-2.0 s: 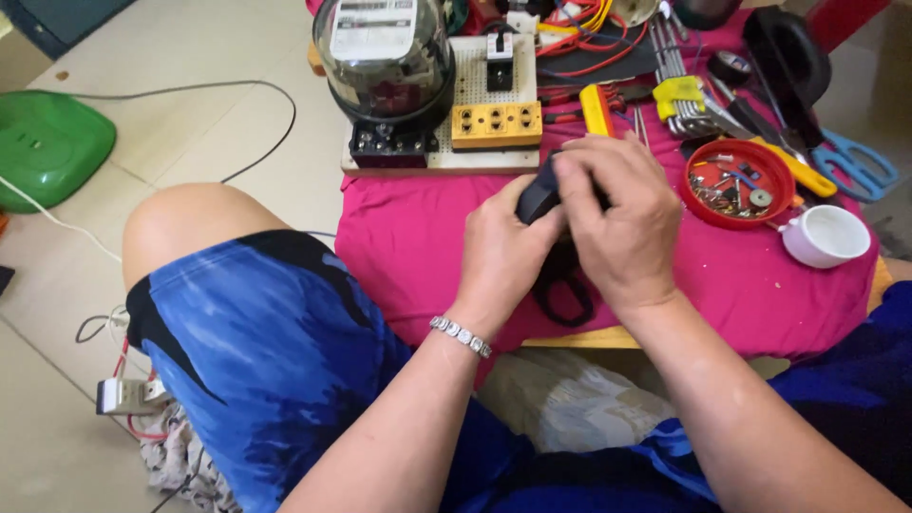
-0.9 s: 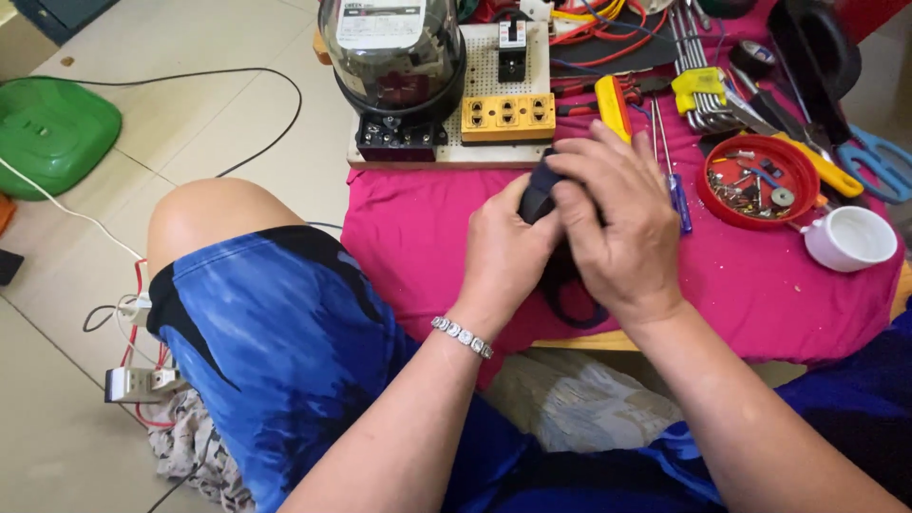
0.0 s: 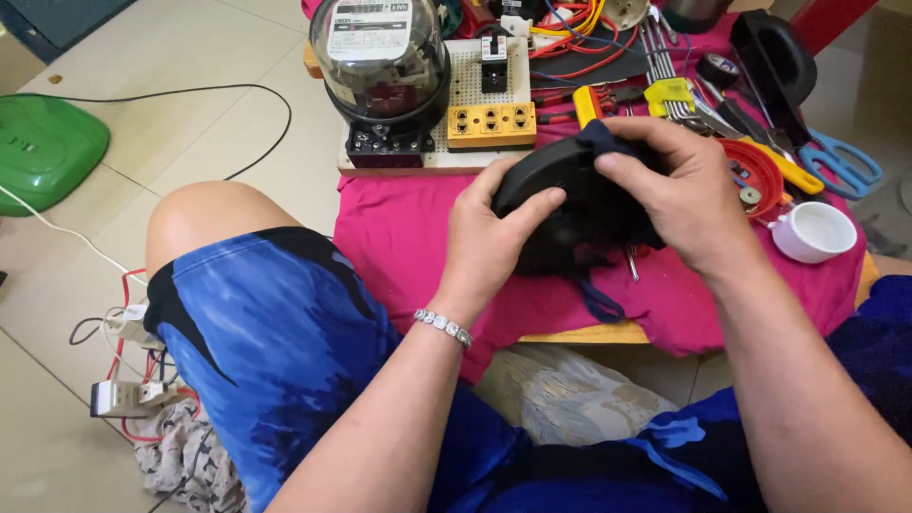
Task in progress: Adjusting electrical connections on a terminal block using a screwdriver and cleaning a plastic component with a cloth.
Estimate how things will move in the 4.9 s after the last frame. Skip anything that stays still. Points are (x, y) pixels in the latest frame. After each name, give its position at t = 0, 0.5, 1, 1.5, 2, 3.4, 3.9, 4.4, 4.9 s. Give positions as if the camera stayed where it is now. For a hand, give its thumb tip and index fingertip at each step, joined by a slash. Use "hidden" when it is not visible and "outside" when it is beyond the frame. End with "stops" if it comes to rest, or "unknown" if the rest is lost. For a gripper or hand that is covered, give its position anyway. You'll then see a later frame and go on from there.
round black plastic disc: (576, 207) (537, 212) (537, 207) (550, 209) (547, 192) (569, 200) (557, 201) (575, 200) (548, 205)
dark navy cloth: (634, 214) (520, 179) (529, 171) (580, 251) (607, 235) (620, 222) (610, 215) (638, 204) (528, 177)
left hand: (552, 200)/(535, 170) (541, 203)/(526, 162) (548, 202)/(532, 176) (550, 203)/(530, 184) (533, 183)/(513, 166) (567, 213)/(534, 165) (554, 209)/(520, 165) (548, 203)/(530, 152) (543, 205)/(522, 144)
right hand: (610, 166)/(603, 124) (537, 182)/(528, 160) (534, 164)/(532, 152) (564, 132)/(545, 137) (617, 143)/(604, 134) (640, 152)/(624, 150) (615, 150)/(602, 142) (630, 172)/(613, 134) (522, 215)/(532, 142)

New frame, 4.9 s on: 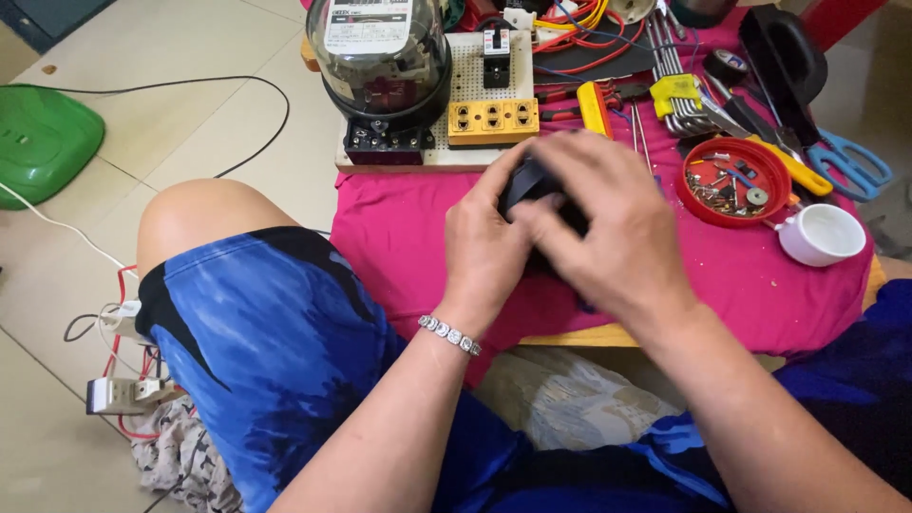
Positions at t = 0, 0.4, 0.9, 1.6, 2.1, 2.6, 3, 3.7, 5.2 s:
round black plastic disc: (553, 207) (561, 204) (550, 203) (563, 204) (550, 214) (546, 217) (555, 204) (562, 200) (570, 182)
dark navy cloth: (533, 178) (605, 224) (599, 219) (627, 225) (552, 175) (529, 181) (612, 223) (625, 218) (643, 203)
left hand: (548, 206)/(527, 144) (564, 207)/(536, 145) (545, 198)/(515, 143) (545, 198)/(531, 160) (557, 202)/(541, 165) (546, 205)/(531, 170) (548, 193)/(526, 163) (550, 203)/(520, 175) (545, 191)/(521, 162)
right hand: (526, 216)/(537, 142) (624, 160)/(604, 150) (619, 151)/(590, 150) (622, 147)/(615, 129) (563, 166)/(549, 141) (538, 168)/(522, 148) (631, 154)/(603, 155) (614, 145)/(615, 117) (638, 145)/(628, 111)

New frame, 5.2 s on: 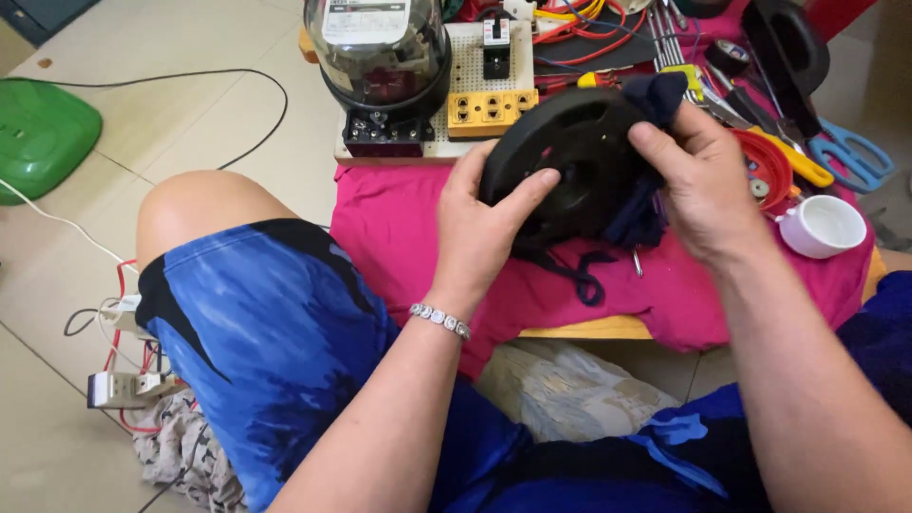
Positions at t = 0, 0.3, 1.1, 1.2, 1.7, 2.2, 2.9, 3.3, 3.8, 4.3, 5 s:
round black plastic disc: (570, 171) (560, 196) (553, 194) (563, 191) (543, 189) (540, 206) (547, 206) (545, 209) (546, 211) stops
dark navy cloth: (644, 192) (597, 136) (583, 214) (612, 200) (638, 189) (619, 207) (621, 207) (559, 201) (638, 212) (622, 205) (594, 218)
left hand: (545, 181)/(520, 151) (551, 195)/(527, 139) (563, 198)/(537, 155) (558, 196)/(532, 155) (471, 164)/(488, 169) (491, 169)/(493, 175) (492, 170)/(499, 183) (483, 167)/(493, 177) (484, 172)/(498, 182) (483, 174)/(497, 187) (484, 168)/(497, 178)
right hand: (638, 133)/(629, 99) (587, 155)/(580, 110) (577, 124)/(550, 112) (632, 118)/(601, 155) (649, 143)/(653, 109) (567, 248)/(559, 237) (567, 250)/(561, 226) (552, 161)/(546, 144) (552, 158)/(550, 142) (522, 190)/(515, 165) (575, 236)/(593, 184)

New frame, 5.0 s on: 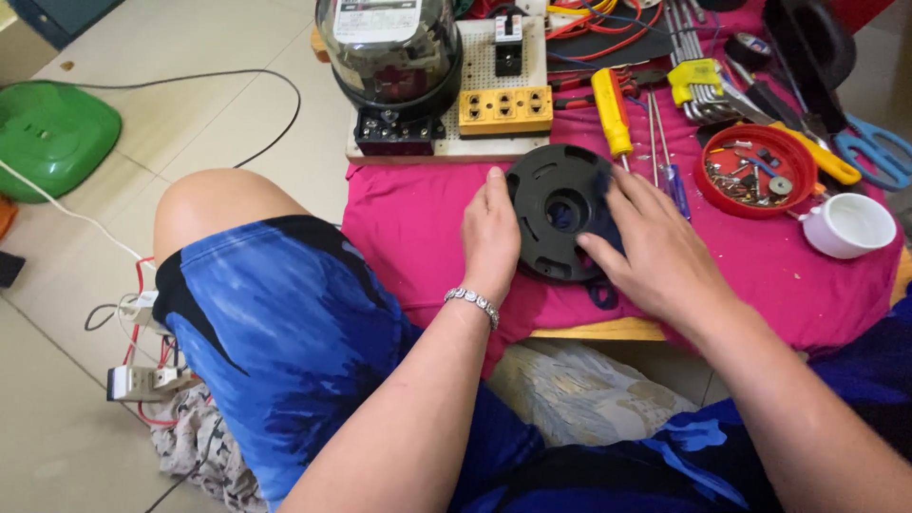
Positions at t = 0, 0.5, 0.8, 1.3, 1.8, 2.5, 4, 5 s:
dark navy cloth: (607, 221) (620, 205) (635, 204) (607, 191) (624, 209) (637, 216) (622, 210) (638, 213)
left hand: (495, 171)/(508, 180) (498, 170)/(513, 183) (526, 172)/(520, 193) stops
right hand: (587, 240)/(606, 186) (600, 162)/(603, 149) (613, 244)/(616, 225) (597, 210)/(595, 195) (609, 170)/(606, 157) (632, 183)/(632, 168) (611, 198)/(624, 160) (557, 261)/(554, 250)

